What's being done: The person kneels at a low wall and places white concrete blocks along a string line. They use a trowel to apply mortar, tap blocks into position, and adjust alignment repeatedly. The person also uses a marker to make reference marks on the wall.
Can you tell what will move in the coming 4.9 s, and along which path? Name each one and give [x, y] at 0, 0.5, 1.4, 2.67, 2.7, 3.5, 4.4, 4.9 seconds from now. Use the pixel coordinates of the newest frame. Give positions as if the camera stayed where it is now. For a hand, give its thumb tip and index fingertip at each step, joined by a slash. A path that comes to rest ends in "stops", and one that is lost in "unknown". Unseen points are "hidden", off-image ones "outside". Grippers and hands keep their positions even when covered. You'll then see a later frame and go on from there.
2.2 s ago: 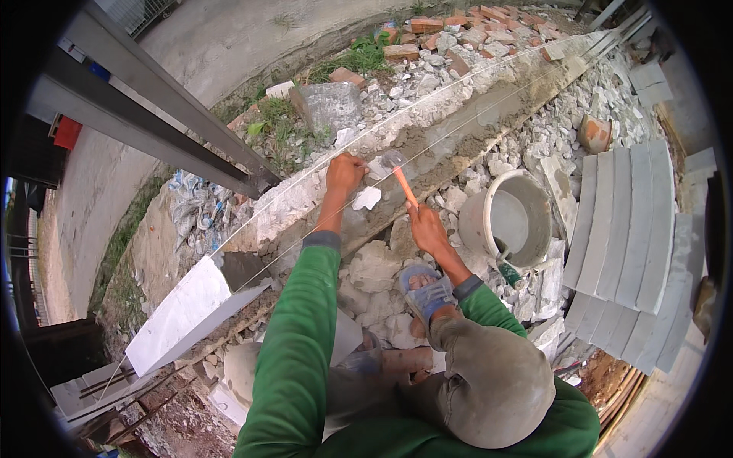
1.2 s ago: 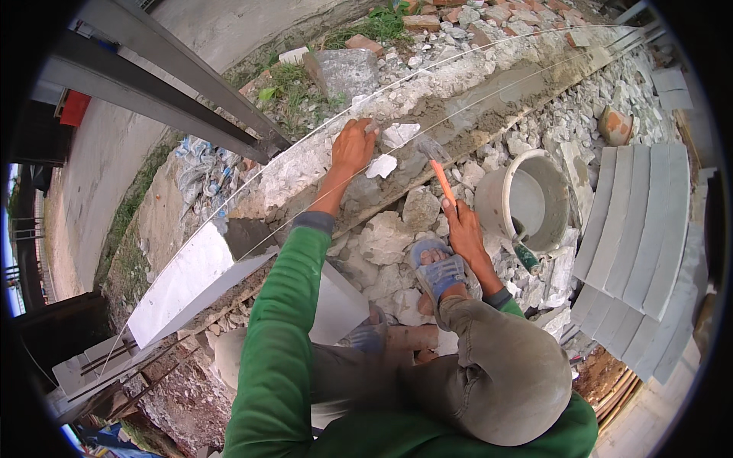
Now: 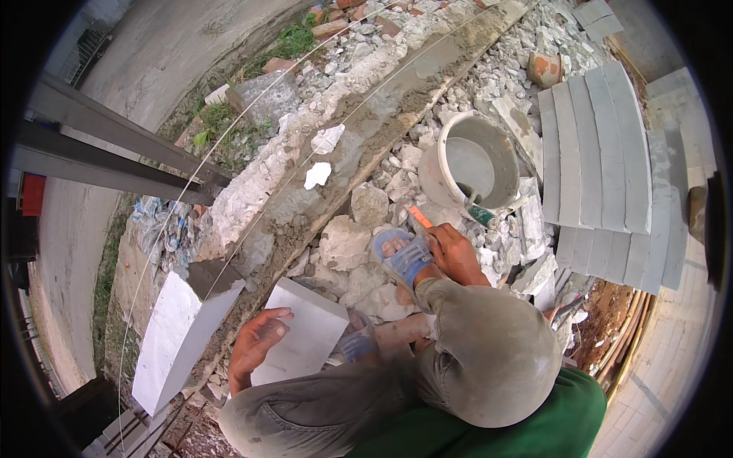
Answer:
oval trowel with green handle: [471, 202] [470, 192] [483, 78] [419, 111] [406, 119] [461, 140] [328, 192] [314, 192]
left hand: [281, 329]/[287, 313] [250, 358]/[263, 331] [253, 301]/[261, 308] [309, 323]/[287, 298] [322, 323]/[300, 296] [318, 307]/[299, 279] [261, 356]/[260, 355] [270, 335]/[255, 338]
right hand: [431, 246]/[432, 234] [479, 217]/[480, 212] [482, 86]/[489, 92] [433, 115]/[434, 115] [423, 125]/[423, 120] [487, 161]/[483, 163] [349, 200]/[356, 189] [335, 191]/[342, 194]

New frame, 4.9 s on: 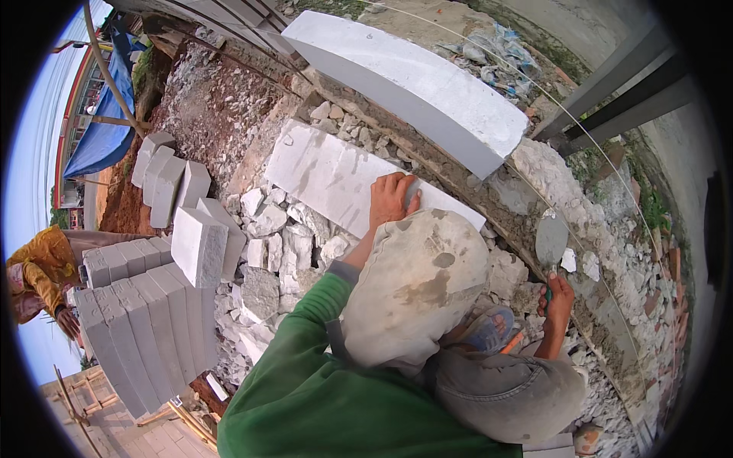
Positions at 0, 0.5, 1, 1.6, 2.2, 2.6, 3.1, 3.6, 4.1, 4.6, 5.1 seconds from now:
oval trowel with green handle: [552, 252] [518, 227] [580, 297] [560, 287] [540, 407] [527, 392] [575, 363] [565, 278] [554, 263] [544, 420] [540, 399]
left hand: [416, 195]/[413, 178] [414, 195]/[412, 179] [406, 189]/[404, 176] [403, 186]/[400, 171] [389, 173]/[386, 159] [389, 174]/[386, 162] [391, 183]/[388, 171] [396, 185]/[392, 175] [393, 185]/[390, 174] [389, 176]/[387, 166] [404, 183]/[402, 175]
right hand: [553, 274]/[547, 279] [525, 254]/[515, 261] [570, 312]/[558, 316] [547, 300]/[559, 297] [523, 414]/[524, 417] [526, 399]/[516, 400] [556, 384]/[549, 384] [550, 293]/[542, 298] [545, 279]/[539, 286] [530, 433]/[532, 434] [527, 415]/[519, 417]

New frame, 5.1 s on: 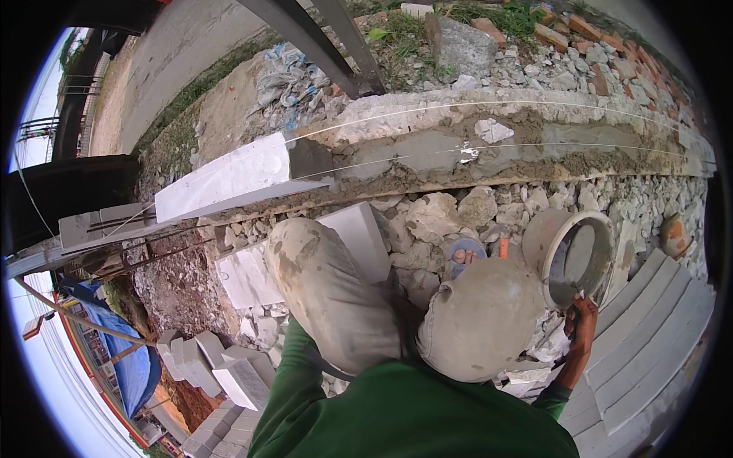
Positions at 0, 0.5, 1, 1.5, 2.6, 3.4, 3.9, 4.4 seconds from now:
oval trowel with green handle: [578, 270] [458, 192] [383, 165] [527, 233] [584, 277] [598, 270] [540, 232] [390, 166]
small pale stone chip: hidden hidden hidden hidden hidden [391, 163] [362, 165] hidden
left hand: [301, 236]/[298, 230] [304, 228]/[302, 224] [300, 226]/[299, 223] [417, 241]/[431, 238] [504, 214]/[501, 207] [388, 158]/[380, 156] [344, 182]/[340, 188] [286, 190]/[275, 192]
right hand: [578, 294]/[575, 302] [473, 223]/[475, 215] [396, 192]/[404, 194] [531, 277]/[526, 281] [573, 302]/[569, 301] [586, 294]/[585, 301] [546, 269]/[542, 267] [412, 195]/[412, 177]

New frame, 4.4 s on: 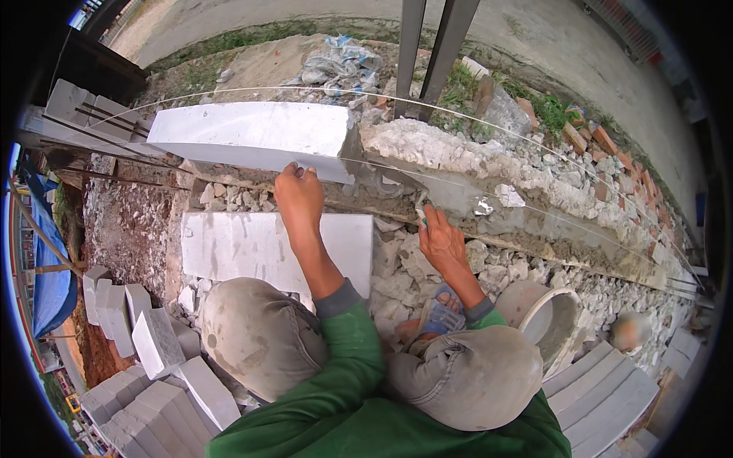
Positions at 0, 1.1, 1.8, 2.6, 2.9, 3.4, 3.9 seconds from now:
oval trowel with green handle: [412, 191] [412, 186] [427, 187] [523, 333] [537, 338] [540, 250] [532, 231]
left hand: [311, 168]/[294, 166] [314, 164]/[298, 165] [229, 156]/[221, 151] unknown
right hand: [422, 226]/[428, 210] [423, 219]/[429, 202] [434, 228]/[443, 218] [517, 350]/[519, 353] [530, 355]/[521, 360] [526, 273]/[526, 273] [512, 241]/[511, 245]

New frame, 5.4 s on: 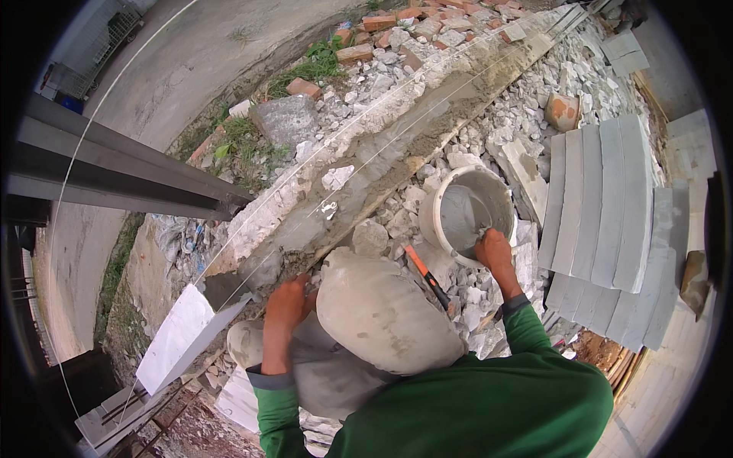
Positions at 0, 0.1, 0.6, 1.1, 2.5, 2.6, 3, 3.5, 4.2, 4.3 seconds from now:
oval trowel with green handle: [480, 223] [469, 228] [454, 208] [362, 188] [490, 212] [494, 217] [472, 236] [427, 153] [488, 216] [485, 221]
right hand: [483, 241]/[489, 241] [474, 240]/[477, 243] [461, 241]/[459, 244] [377, 206]/[383, 206] [494, 243]/[496, 243] [499, 242]/[506, 236] [480, 240]/[478, 246] [413, 176]/[415, 177] [493, 236]/[501, 238] [489, 237]/[497, 235]

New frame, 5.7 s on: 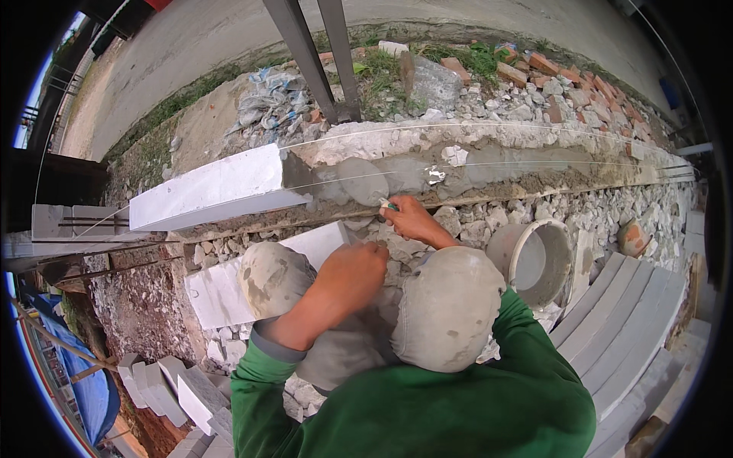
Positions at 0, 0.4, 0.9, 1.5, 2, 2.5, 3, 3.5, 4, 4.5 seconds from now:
oval trowel with green handle: [372, 194] [405, 189] [395, 187] [271, 232] [452, 210] [550, 300] [538, 291] [527, 282] stops
white concrete block with damp streaks: [258, 278] [258, 278] [258, 278] [258, 278] [258, 278] [275, 278] [278, 275] [270, 279] [331, 269] [439, 208]
left hand: [379, 272]/[373, 263] [375, 273]/[371, 263] [332, 264]/[330, 240] [213, 231]/[222, 193] [215, 223]/[206, 208] [190, 294]/[181, 293] [181, 288]/[192, 292] [186, 287]/[194, 288] [219, 284]/[234, 280] [311, 204]/[330, 213]
right hand: [384, 210]/[388, 217] [411, 207]/[413, 213] [395, 216]/[397, 218] [249, 273]/[266, 260] [447, 258]/[449, 254] [543, 312]/[535, 319] [420, 239]/[424, 241] [330, 246]/[335, 228] [435, 202]/[425, 210] [544, 155]/[535, 162]

